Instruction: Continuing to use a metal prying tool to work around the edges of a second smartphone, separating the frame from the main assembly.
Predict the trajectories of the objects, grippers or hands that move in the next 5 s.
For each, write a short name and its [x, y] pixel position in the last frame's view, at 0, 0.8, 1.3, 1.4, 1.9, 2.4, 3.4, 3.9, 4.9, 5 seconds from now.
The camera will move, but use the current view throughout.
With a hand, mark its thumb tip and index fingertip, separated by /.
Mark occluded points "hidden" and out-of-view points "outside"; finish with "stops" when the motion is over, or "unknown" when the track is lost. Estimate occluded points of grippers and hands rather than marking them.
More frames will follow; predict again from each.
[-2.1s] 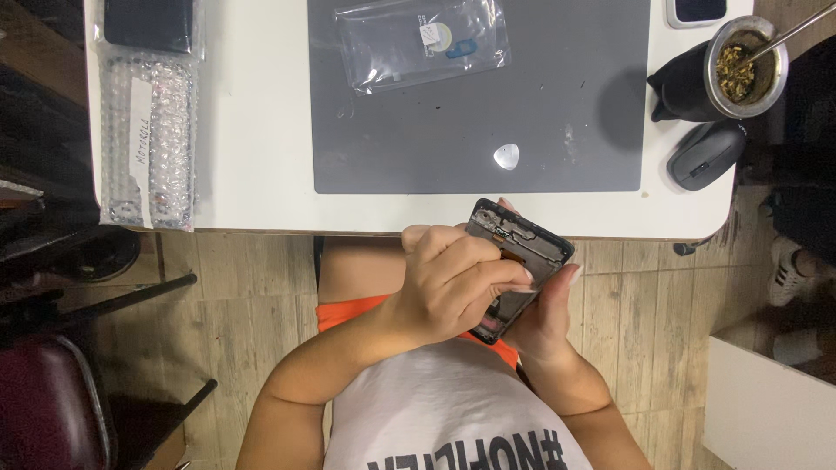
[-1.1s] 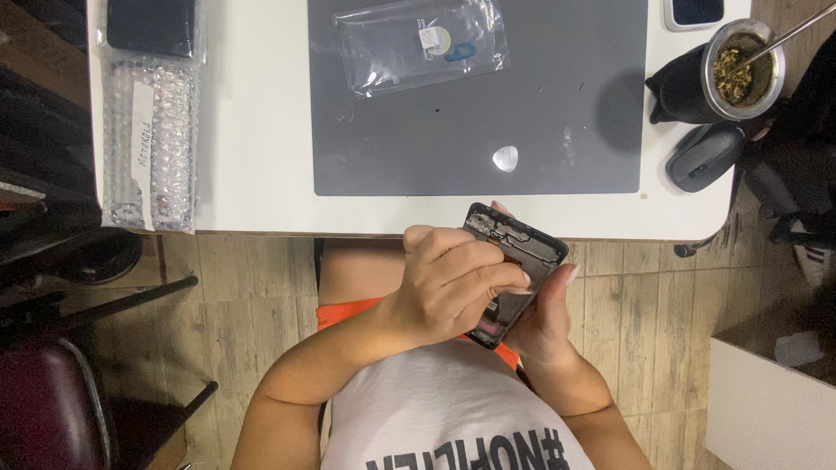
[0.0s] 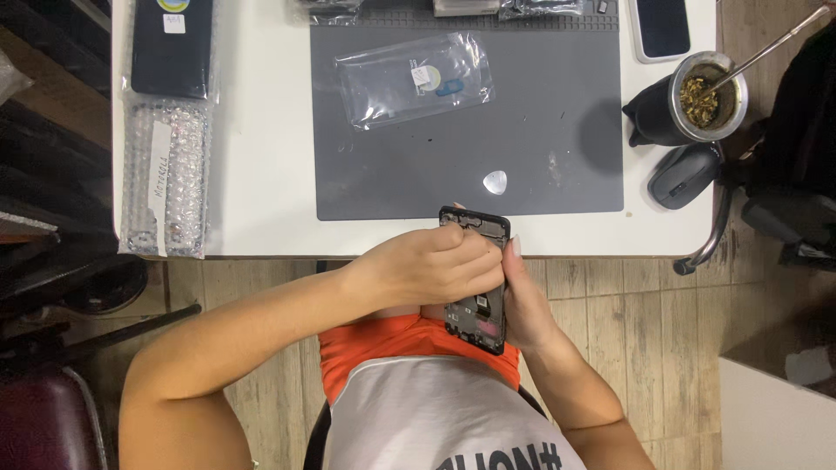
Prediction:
phone screen and frame assembly: [475, 285] [467, 296] [464, 298] [464, 299] [464, 291] [469, 282] [491, 259] [569, 220] [466, 253] [465, 286]
small piece of clear tape: hidden hidden hidden hidden hidden hidden [490, 308] [500, 355] [465, 246] [462, 238]
left hand: [488, 261]/[479, 263] [488, 295]/[472, 293] [478, 307]/[467, 304] [476, 309]/[467, 305] [486, 322]/[472, 314] [497, 333]/[480, 317] [499, 344]/[492, 337] [494, 345]/[473, 351] [427, 257]/[450, 253] [455, 236]/[455, 215]
right hand: [516, 236]/[452, 247] [507, 248]/[466, 284] [502, 237]/[458, 282] [503, 251]/[467, 292] [504, 236]/[444, 259] [515, 230]/[427, 232] [562, 204]/[454, 206] [644, 183]/[577, 137] [494, 151]/[471, 156] [491, 139]/[477, 134]

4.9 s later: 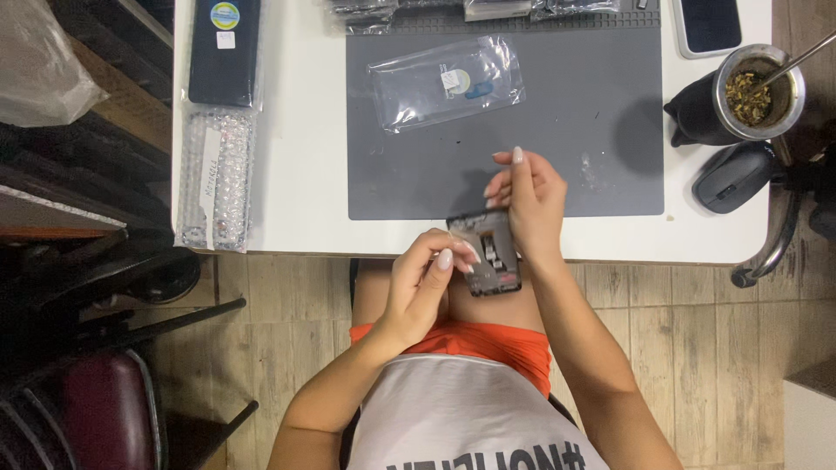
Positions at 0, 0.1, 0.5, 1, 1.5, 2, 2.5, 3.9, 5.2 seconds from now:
phone screen and frame assembly: [487, 253] [485, 286] [481, 297] [476, 312] [469, 330] [457, 182] [459, 177] [459, 177] [456, 203]
small piece of clear tape: [486, 246] [484, 238] hidden hidden hidden [496, 247] [502, 241] [487, 277] [618, 213]
left hand: [445, 255]/[469, 252] [476, 235]/[477, 215] [443, 286]/[436, 276] [464, 264]/[458, 258] [452, 362]/[471, 333] [485, 244]/[472, 250] [481, 270]/[469, 256] [492, 283]/[492, 302] [472, 268]/[471, 257]
right hand: [519, 151]/[496, 157] [516, 140]/[502, 135] [466, 197]/[454, 204] [480, 276]/[474, 279] [556, 250]/[531, 262] [533, 220]/[515, 227] [516, 241]/[516, 224] [477, 309]/[487, 276] [621, 206]/[635, 198]

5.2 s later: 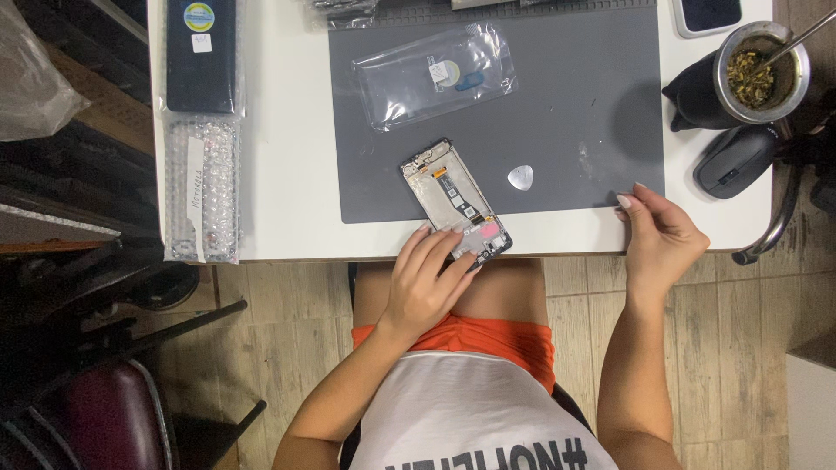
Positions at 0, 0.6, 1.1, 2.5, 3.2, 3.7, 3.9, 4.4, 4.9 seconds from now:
phone screen and frame assembly: [455, 202] [451, 200] [500, 218] [540, 236] [544, 250] [594, 218] [625, 190] [664, 156] [625, 167]
clear plastic sleeve with stickers: [434, 76] [434, 76] [434, 76] [434, 76] [434, 76] [448, 68] [442, 71] [441, 97] [455, 165]
left hand: [474, 266]/[472, 255] [457, 255]/[455, 247] [492, 301]/[508, 290] [463, 248]/[474, 233] [466, 255]/[476, 242] [472, 112]/[440, 25] [467, 121]/[429, 19] [474, 145]/[449, 32] [491, 207]/[450, 120]
right hand: [625, 195]/[639, 186] [656, 204]/[651, 164] [514, 293]/[518, 241] [567, 252]/[576, 209] [560, 265]/[574, 233] [628, 238]/[630, 218] [657, 217]/[663, 198] [693, 187]/[709, 165] [652, 198]/[683, 177]

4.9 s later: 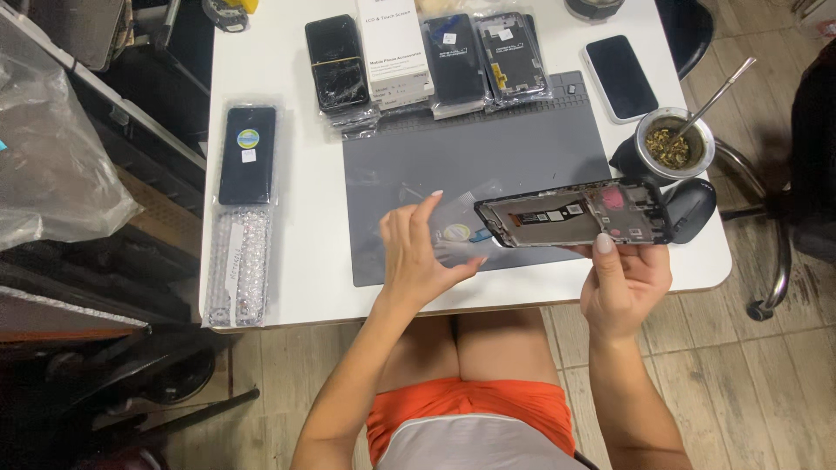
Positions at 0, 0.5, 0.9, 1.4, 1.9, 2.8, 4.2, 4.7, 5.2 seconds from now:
phone screen and frame assembly: [573, 214] [559, 209] [549, 219] [534, 240] [495, 242] [477, 222] [463, 238] [458, 238] [442, 237]
clear plastic sleeve with stickers: [447, 228] [444, 235] [445, 234] [455, 245] [460, 250] [465, 245] [461, 242] [456, 241] [440, 238]
left hand: [480, 260]/[437, 192] [475, 255]/[441, 212] [459, 251]/[446, 216] [456, 265]/[460, 217] [474, 266]/[477, 225] [429, 204]/[448, 200] [450, 234]/[439, 222] [435, 226]/[430, 218] [423, 239]/[428, 227]
right hand: [604, 238]/[624, 220] [594, 233]/[602, 215] [578, 227]/[590, 210] [568, 235]/[565, 232] [514, 236]/[512, 225] [516, 220]/[524, 177] [492, 224]/[492, 229] [484, 235]/[480, 234] [471, 234]/[464, 232]

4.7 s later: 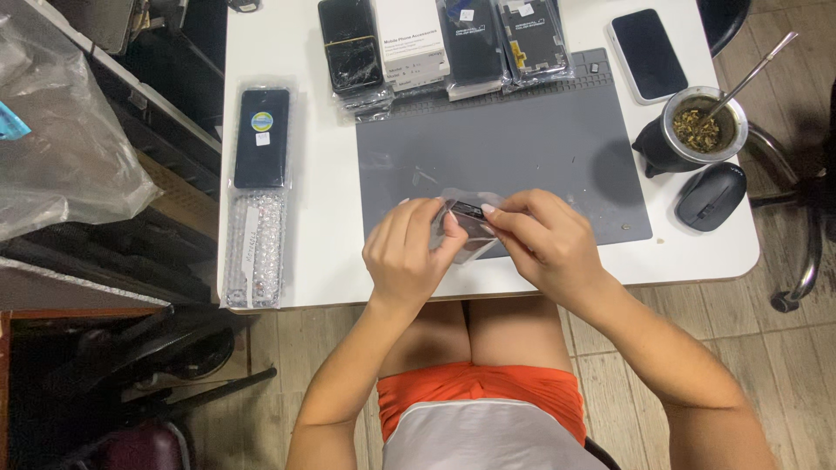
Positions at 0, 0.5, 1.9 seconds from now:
phone screen and frame assembly: [468, 226] [451, 224] [253, 113]
clear plastic sleeve with stickers: [466, 228] [450, 225] [254, 108]
left hand: [445, 213]/[440, 205] [432, 226]/[437, 214] [285, 145]/[214, 123]
right hand: [495, 222]/[491, 222] [481, 221]/[474, 219] [566, 219]/[557, 220]

